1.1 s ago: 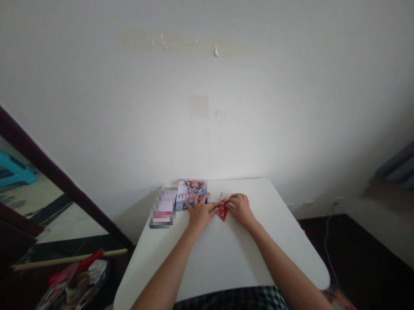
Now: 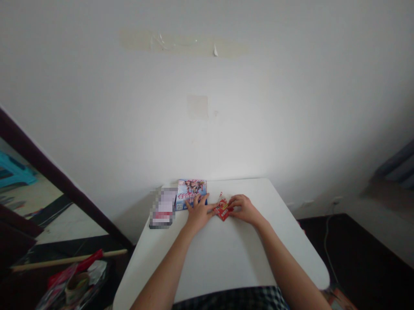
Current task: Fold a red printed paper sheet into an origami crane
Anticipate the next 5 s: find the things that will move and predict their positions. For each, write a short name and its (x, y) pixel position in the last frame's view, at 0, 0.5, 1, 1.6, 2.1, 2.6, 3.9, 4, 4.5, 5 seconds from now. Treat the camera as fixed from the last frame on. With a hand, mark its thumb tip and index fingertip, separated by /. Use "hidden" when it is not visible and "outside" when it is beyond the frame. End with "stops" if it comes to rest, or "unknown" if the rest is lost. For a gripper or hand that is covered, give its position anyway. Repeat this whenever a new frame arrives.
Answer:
right hand: (228, 214)/(227, 210) (228, 213)/(228, 211) (228, 213)/(228, 212) (227, 214)/(228, 212) (228, 207)/(227, 208) (229, 205)/(229, 207) (230, 208)/(227, 209) (230, 207)/(227, 208) (227, 202)/(226, 202) (224, 201)/(226, 202)

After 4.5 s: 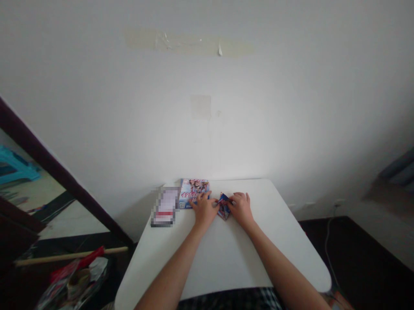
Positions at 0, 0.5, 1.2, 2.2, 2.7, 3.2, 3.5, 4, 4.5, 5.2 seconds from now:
left hand: (218, 205)/(218, 203) (219, 205)/(219, 201) (218, 205)/(218, 202) (218, 205)/(218, 200) (218, 205)/(218, 200) (218, 205)/(219, 201) (219, 207)/(218, 203) (220, 209)/(218, 204) (220, 209)/(218, 205) (223, 213)/(218, 205)

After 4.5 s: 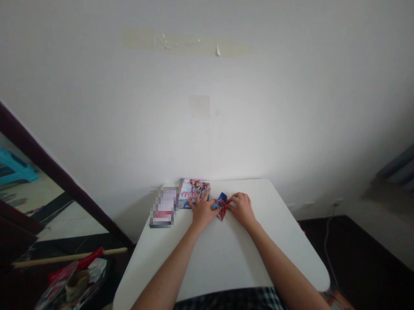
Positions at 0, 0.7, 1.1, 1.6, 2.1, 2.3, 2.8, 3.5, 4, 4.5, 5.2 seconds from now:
left hand: (219, 209)/(217, 205) (222, 213)/(218, 205) (222, 213)/(217, 205) (223, 219)/(218, 204) (223, 218)/(218, 204) (223, 219)/(218, 204) (224, 219)/(218, 204) (219, 205)/(218, 204) stops

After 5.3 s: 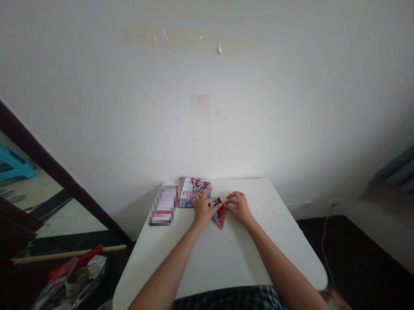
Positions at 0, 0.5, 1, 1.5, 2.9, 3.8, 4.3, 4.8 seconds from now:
red printed origami paper: (219, 213) (219, 213) (219, 213) (218, 214) (217, 212) (220, 207) (224, 205) (223, 205)
left hand: (219, 205)/(218, 203) (219, 204)/(218, 201) (217, 201)/(218, 201) (216, 199)/(217, 200) (215, 198)/(215, 198) (215, 197)/(215, 195) (214, 203)/(217, 200) (216, 204)/(216, 201)
right hand: (224, 205)/(224, 205) (223, 207)/(223, 206) (223, 206)/(223, 206) (223, 207)/(223, 207) (222, 208)/(221, 208) (228, 203)/(227, 204) (233, 202)/(231, 204) (229, 204)/(228, 203)

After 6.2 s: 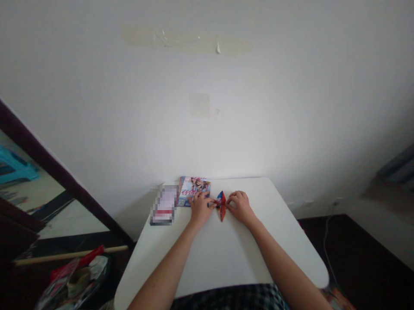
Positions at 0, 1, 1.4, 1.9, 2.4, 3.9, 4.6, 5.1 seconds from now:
right hand: (227, 205)/(227, 204) (219, 208)/(227, 204) (218, 209)/(227, 204) (221, 221)/(226, 204) (224, 208)/(227, 205) (228, 201)/(227, 201) stops

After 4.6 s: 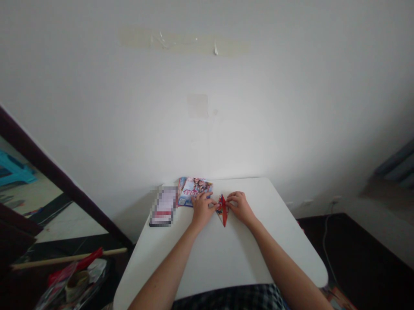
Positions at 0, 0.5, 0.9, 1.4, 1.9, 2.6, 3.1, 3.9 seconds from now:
red printed origami paper: (223, 209) (222, 210) (222, 211) (222, 211) (220, 213) (222, 217) (223, 218) (222, 213)

